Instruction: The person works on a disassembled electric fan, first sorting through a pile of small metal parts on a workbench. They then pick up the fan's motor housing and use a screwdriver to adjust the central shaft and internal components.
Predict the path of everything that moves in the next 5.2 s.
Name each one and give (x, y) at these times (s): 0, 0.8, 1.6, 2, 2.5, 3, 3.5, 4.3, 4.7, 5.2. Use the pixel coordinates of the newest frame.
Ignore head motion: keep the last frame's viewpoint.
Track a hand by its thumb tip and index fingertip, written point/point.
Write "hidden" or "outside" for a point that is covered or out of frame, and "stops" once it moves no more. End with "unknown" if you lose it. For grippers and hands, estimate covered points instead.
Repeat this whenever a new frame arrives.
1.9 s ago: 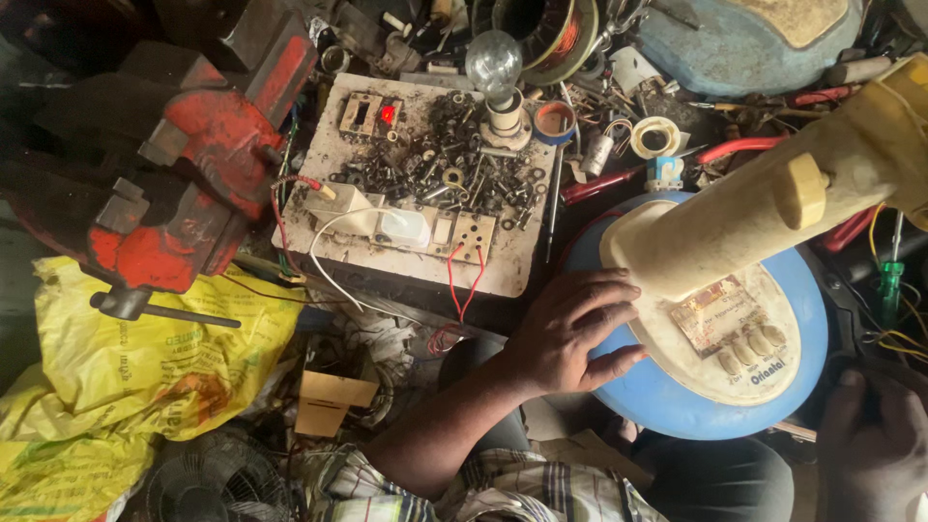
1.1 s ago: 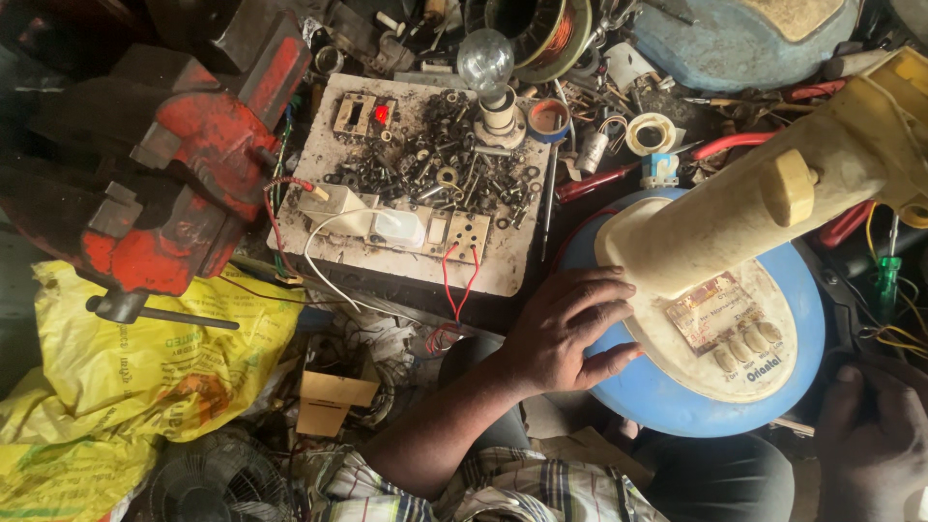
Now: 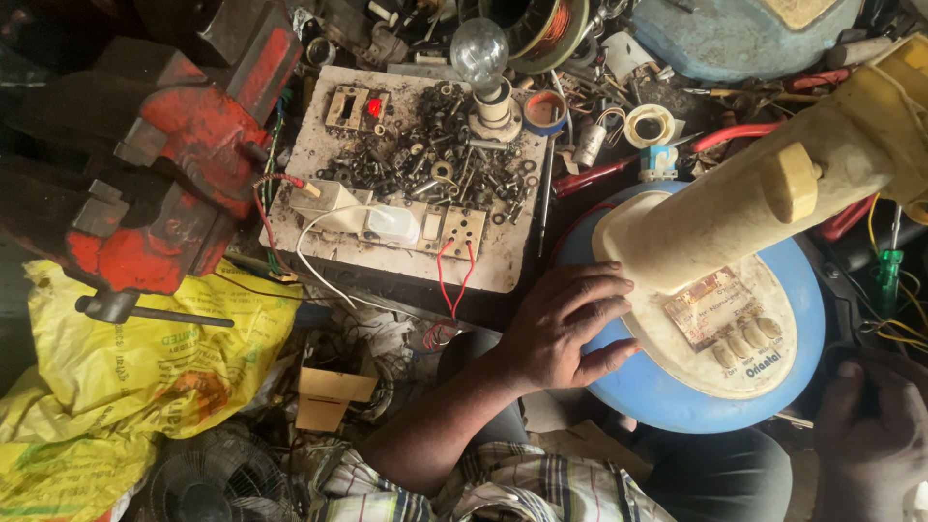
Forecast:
left hand: (635, 347)/(626, 304) (635, 346)/(624, 305) (635, 343)/(627, 301) (638, 351)/(631, 304) (641, 354)/(634, 309) (639, 349)/(633, 310) (635, 354)/(623, 314) (620, 351)/(625, 313) (626, 342)/(626, 276) (569, 253)/(571, 233)
right hand: (854, 391)/(856, 388) (854, 391)/(858, 386) (826, 371)/(850, 367) (735, 356)/(753, 346) (741, 367)/(757, 357) (729, 384)/(744, 372) (711, 381)/(720, 372) (499, 233)/(499, 199) (507, 242)/(509, 202) (469, 210)/(473, 177)

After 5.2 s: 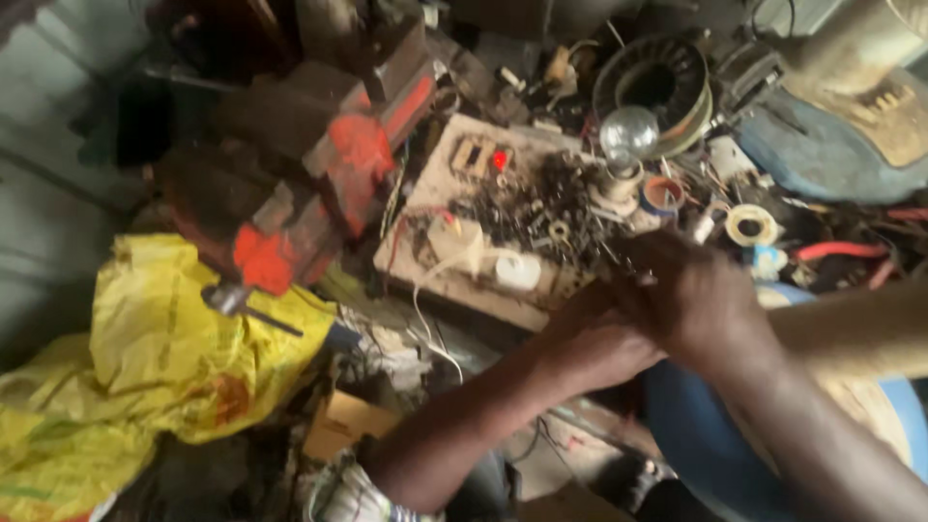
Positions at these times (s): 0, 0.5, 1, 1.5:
left hand: (681, 335)/(679, 314) (635, 320)/(650, 282) (582, 283)/(581, 288) (529, 170)/(517, 184)
right hand: (606, 279)/(612, 248) (572, 266)/(579, 222) (567, 183)/(571, 177) (538, 195)/(533, 170)

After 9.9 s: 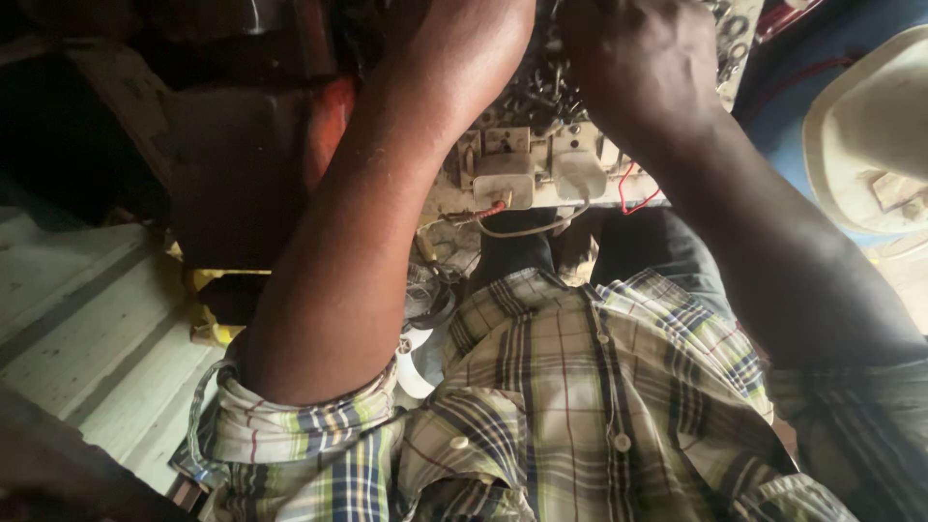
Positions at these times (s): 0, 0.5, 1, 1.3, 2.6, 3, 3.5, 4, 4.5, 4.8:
pile of small metal screws and washers: (548, 73) (587, 59) (630, 45) (646, 43) (589, 51) (590, 56) (583, 50) (615, 36) (634, 48) (631, 49)
right hand: (585, 30)/(583, 33) (656, 155)/(650, 131) (647, 123)/(634, 62) (678, 91)/outside (614, 88)/outside (639, 93)/(612, 8) (632, 63)/outside (619, 103)/(591, 26) (707, 101)/(730, 18) (664, 96)/(677, 12)

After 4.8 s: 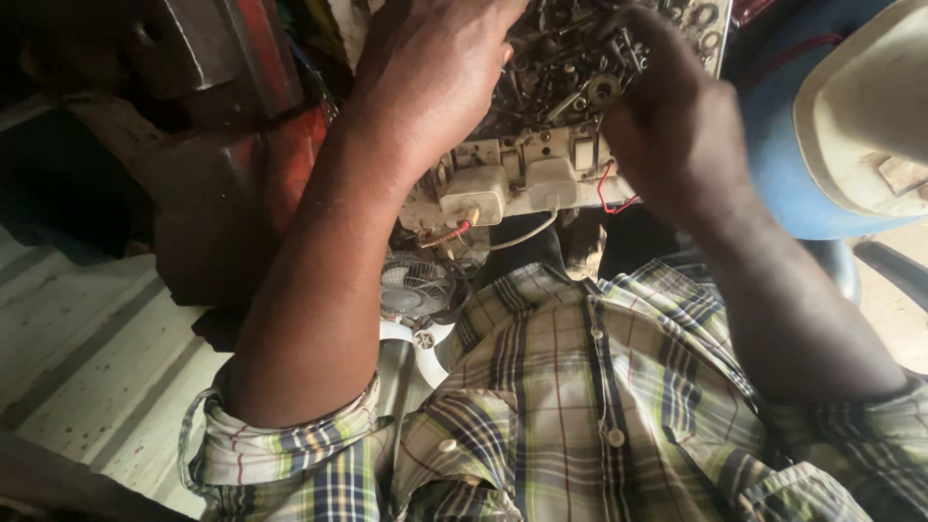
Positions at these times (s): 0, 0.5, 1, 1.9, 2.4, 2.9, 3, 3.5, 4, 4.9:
pile of small metal screws and washers: (583, 61) (609, 53) (605, 54) (582, 63) (583, 65) (590, 68) (591, 67) (589, 60) (596, 64) (596, 61)
left hand: (510, 41)/outside (541, 51)/outside (534, 90)/(534, 81) (482, 35)/outside (501, 39)/(524, 12) (495, 33)/(519, 10) (488, 40)/(509, 11) (510, 54)/(515, 54) (504, 60)/(511, 53) (524, 54)/(531, 45)
right hand: (625, 102)/(627, 18) (613, 150)/(588, 101) (642, 112)/(620, 49) (628, 105)/(613, 36) (624, 125)/(614, 49) (616, 168)/(586, 132) (604, 155)/(571, 123) (612, 120)/(580, 70) (629, 153)/(599, 121) (642, 122)/(655, 33)

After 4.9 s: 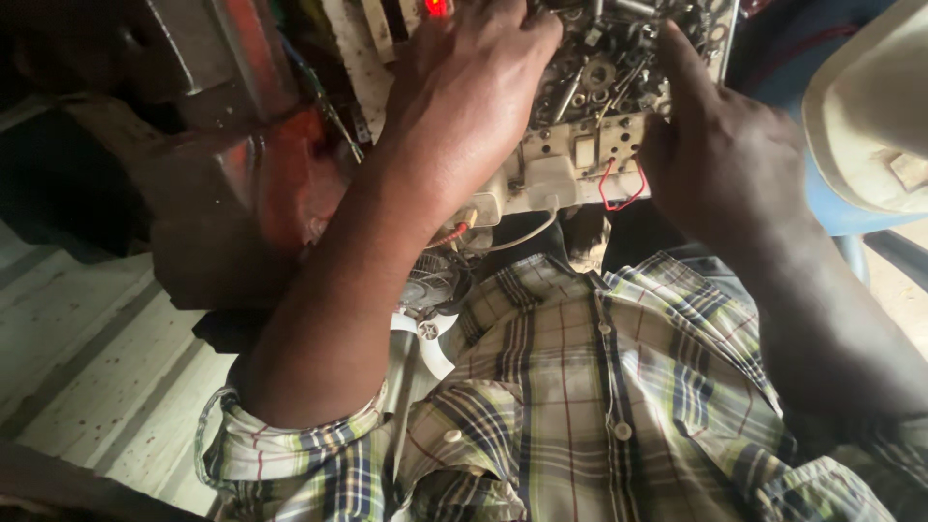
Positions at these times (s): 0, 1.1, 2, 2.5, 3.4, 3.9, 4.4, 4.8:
pile of small metal screws and washers: (602, 55) (621, 49) (631, 37) (629, 39) (597, 68) (590, 57) (592, 70) (590, 55)
left hand: (528, 49)/(536, 39) (528, 82)/(583, 44) (555, 98)/(595, 65) (537, 75)/(586, 44) (535, 83)/(549, 87) (526, 87)/(535, 81) (528, 78)/(541, 70) (538, 62)/(546, 60)
right hand: (647, 117)/(662, 26) (678, 158)/(657, 111) (677, 185)/(668, 145) (689, 187)/(709, 138) (595, 126)/(592, 121) (584, 131)/(585, 134) (609, 120)/(605, 119) (577, 112)/(584, 119)

